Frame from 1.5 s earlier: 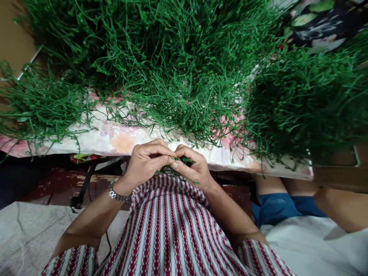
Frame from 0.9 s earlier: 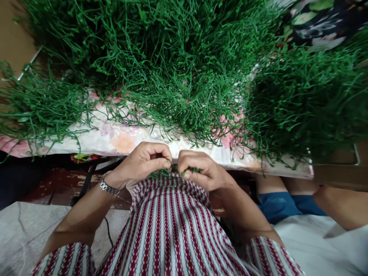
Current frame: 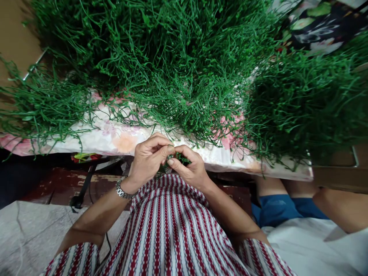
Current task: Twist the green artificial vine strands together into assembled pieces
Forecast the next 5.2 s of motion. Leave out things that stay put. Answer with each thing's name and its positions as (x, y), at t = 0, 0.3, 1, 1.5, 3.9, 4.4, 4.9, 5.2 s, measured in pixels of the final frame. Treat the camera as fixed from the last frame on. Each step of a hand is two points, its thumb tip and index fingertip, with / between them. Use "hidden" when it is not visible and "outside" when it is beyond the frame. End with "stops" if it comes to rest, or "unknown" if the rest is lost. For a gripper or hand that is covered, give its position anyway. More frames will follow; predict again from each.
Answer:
small bunch of green vine strands: (173, 160) (172, 162) (172, 162) (166, 165) (167, 163) (164, 163) (159, 151) (161, 146)
left hand: (174, 147)/(173, 148) (172, 144)/(170, 147) (174, 146)/(172, 147) (171, 145)/(165, 149) (165, 141)/(162, 147) (164, 139)/(161, 145) (169, 112)/(166, 118) (178, 99)/(175, 103)
right hand: (170, 161)/(169, 156) (170, 159)/(169, 156) (173, 157)/(172, 156) (179, 170)/(177, 173) unknown

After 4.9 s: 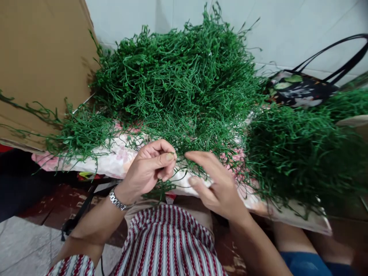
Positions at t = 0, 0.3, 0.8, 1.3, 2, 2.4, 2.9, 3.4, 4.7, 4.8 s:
small bunch of green vine strands: (164, 184) (166, 179) (171, 180) (170, 184) (168, 183) (174, 197) (169, 187) (168, 188) (164, 181) (165, 177)
left hand: (175, 155)/(172, 158) (182, 145)/(179, 147) (176, 173)/(173, 169) (177, 182)/(172, 182) (173, 184)/(169, 185) (170, 194)/(163, 200) (176, 187)/(172, 192) (172, 187)/(166, 192) (153, 147)/(157, 146) (143, 149)/(146, 145)
right hand: (185, 179)/(181, 162) (173, 176)/(175, 180) (177, 175)/(175, 177) (176, 180)/(174, 179) (176, 181)/(174, 185) (176, 194)/(178, 204) (177, 181)/(174, 186) (171, 197)/(170, 205) (175, 177)/(175, 178) (179, 172)/(179, 172)

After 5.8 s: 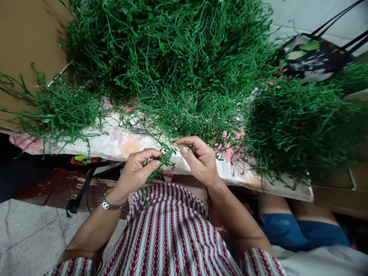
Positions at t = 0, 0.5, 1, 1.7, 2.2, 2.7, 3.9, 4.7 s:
small bunch of green vine strands: (165, 159) (166, 158) (165, 161) (168, 169) (170, 170) (167, 172) (169, 188) (157, 174)
left hand: (159, 161)/(162, 157) (164, 163)/(163, 157) (154, 165)/(163, 163) (158, 168)/(165, 170) (158, 171)/(167, 173) (169, 174)/(172, 169) (163, 178)/(161, 189) (158, 157)/(159, 160)
right hand: (180, 149)/(175, 144) (172, 153)/(170, 154) (169, 160)/(171, 167) (167, 167)/(165, 165) (173, 170)/(170, 171) (172, 170)/(169, 171) (175, 186)/(177, 187) (189, 161)/(189, 166)

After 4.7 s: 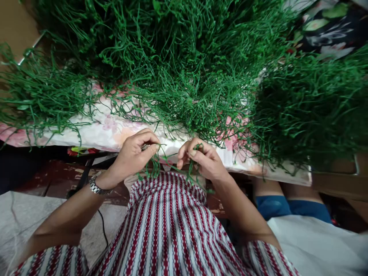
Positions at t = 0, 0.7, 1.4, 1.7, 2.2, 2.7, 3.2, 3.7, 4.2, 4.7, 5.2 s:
small bunch of green vine strands: (156, 165) (168, 168) (161, 176) (161, 181) (159, 184) (153, 175) (163, 173) (163, 174) (162, 173) (148, 160) (151, 160)
left hand: (157, 146)/(158, 149) (167, 148)/(166, 148) (168, 155)/(163, 159) (162, 157)/(162, 162) (168, 165)/(164, 168) (158, 152)/(158, 155) (165, 149)/(168, 151) (166, 158)/(165, 163) (168, 154)/(166, 159) (147, 135)/(147, 143) (155, 147)/(158, 149)
right hand: (191, 150)/(192, 155) (163, 156)/(168, 147) (168, 162)/(172, 165) (169, 162)/(171, 164) (171, 172)/(175, 173) (178, 155)/(178, 159) (163, 158)/(165, 157) (165, 169)/(167, 171) (167, 168)/(169, 170) (209, 150)/(203, 154) (161, 159)/(163, 159)

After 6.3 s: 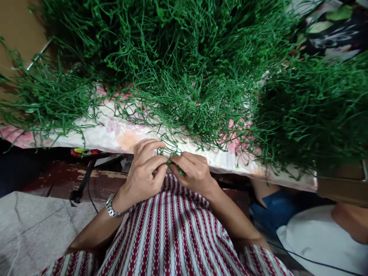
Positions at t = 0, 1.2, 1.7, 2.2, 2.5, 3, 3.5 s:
small bunch of green vine strands: (169, 156) (171, 155) (170, 158) (176, 156) (178, 156) (180, 165) (182, 165)
left hand: (163, 165)/(169, 163) (159, 166)/(166, 170) (153, 173)/(158, 181) (166, 162)/(167, 169) (169, 162)/(170, 171) (161, 179)/(166, 191) unknown
right hand: (172, 164)/(171, 162) (168, 168)/(169, 165) (178, 174)/(173, 176) (176, 165)/(175, 163) (174, 168)/(177, 167) (187, 180)/(187, 185) (184, 184)/(184, 183)

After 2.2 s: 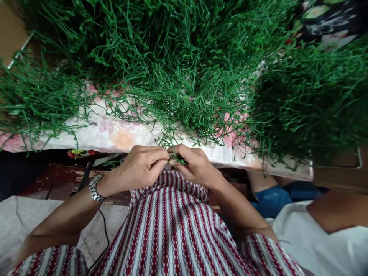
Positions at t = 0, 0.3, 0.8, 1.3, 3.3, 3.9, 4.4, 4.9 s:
small bunch of green vine strands: (171, 152) (173, 152) (176, 161) (178, 161) hidden (174, 133) (174, 133) (175, 153)
left hand: (162, 158)/(163, 165) (165, 159)/(166, 167) (157, 177)/(162, 188) unknown
right hand: (172, 162)/(171, 159) (170, 165)/(173, 164) (184, 176)/(184, 180) (181, 180)/(181, 179) outside unknown

